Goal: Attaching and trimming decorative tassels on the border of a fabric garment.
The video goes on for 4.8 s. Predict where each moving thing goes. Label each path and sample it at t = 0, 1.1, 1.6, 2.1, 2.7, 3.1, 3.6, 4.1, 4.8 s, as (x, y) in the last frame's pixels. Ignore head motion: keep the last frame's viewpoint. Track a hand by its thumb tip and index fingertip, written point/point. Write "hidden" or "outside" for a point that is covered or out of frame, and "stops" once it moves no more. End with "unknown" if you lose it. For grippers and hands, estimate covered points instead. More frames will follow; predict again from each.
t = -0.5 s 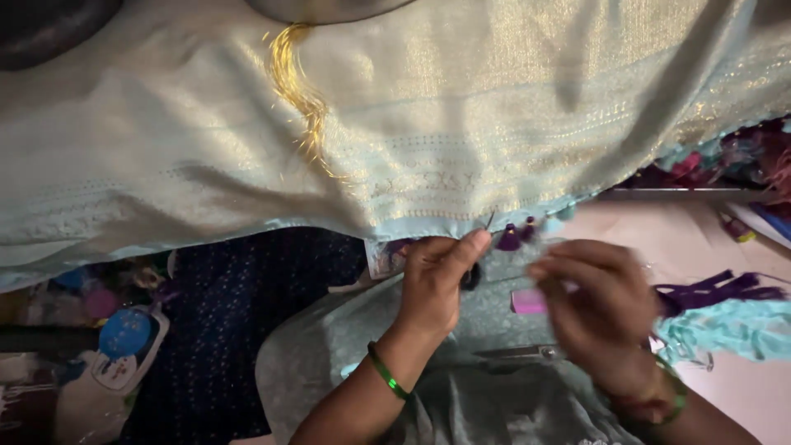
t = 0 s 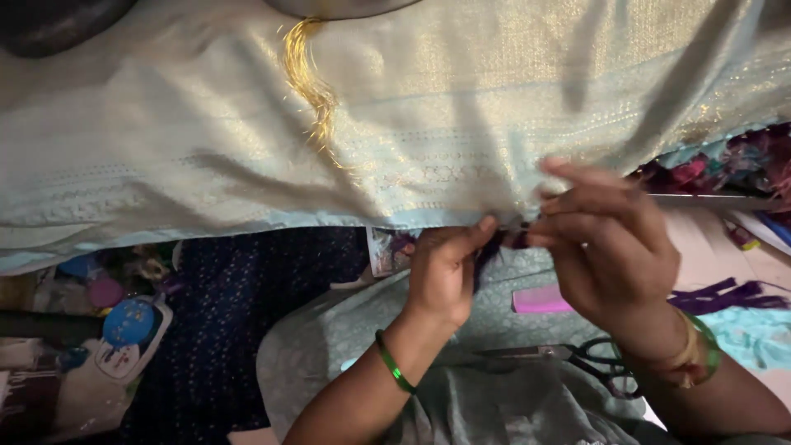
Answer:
dark purple thread bundle: (487, 253) (494, 248) (586, 179) (560, 270) (490, 242) (495, 245) (471, 243) (497, 238) (491, 243)
pink plastic comb: (550, 298) (550, 298) (550, 298) (550, 298) (550, 298) (550, 298) (579, 293) (567, 288) (609, 271)
left hand: (482, 221)/(489, 228) (488, 212)/(513, 214) (486, 209)/(509, 225) (497, 235)/(507, 218) (485, 235)/(500, 239) (483, 221)/(483, 218) (486, 211)/(494, 212) (497, 198)/(505, 210) (490, 207)/(493, 222)
right hand: (522, 226)/(539, 220) (557, 188)/(566, 178) unknown

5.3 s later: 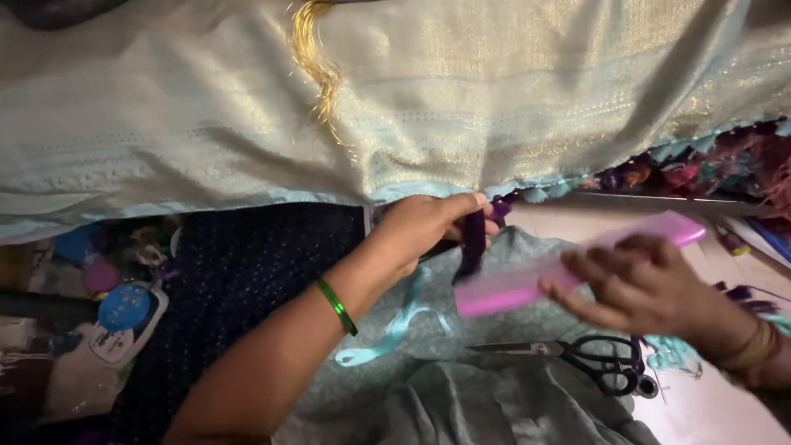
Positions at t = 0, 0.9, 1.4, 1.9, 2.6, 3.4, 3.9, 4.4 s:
dark purple thread bundle: (472, 241) (485, 254) (509, 239) (484, 231) (488, 247) (492, 252) (486, 246) (486, 250)
pink plastic comb: (575, 267) (533, 292) stops
left hand: (477, 200)/(487, 218) (483, 225)/(478, 219) (476, 225)/(480, 221) (480, 225)/(497, 229) (488, 223)/(489, 233) (492, 224)/(497, 225) (489, 223)/(494, 221) (496, 224)/(500, 222)
right hand: (570, 276)/(543, 275) (490, 218)/(479, 226) (534, 242)/(516, 267) (486, 272)/(476, 276) (490, 233)/(483, 237) (498, 231)/(485, 239) (650, 210)/(680, 186) unknown

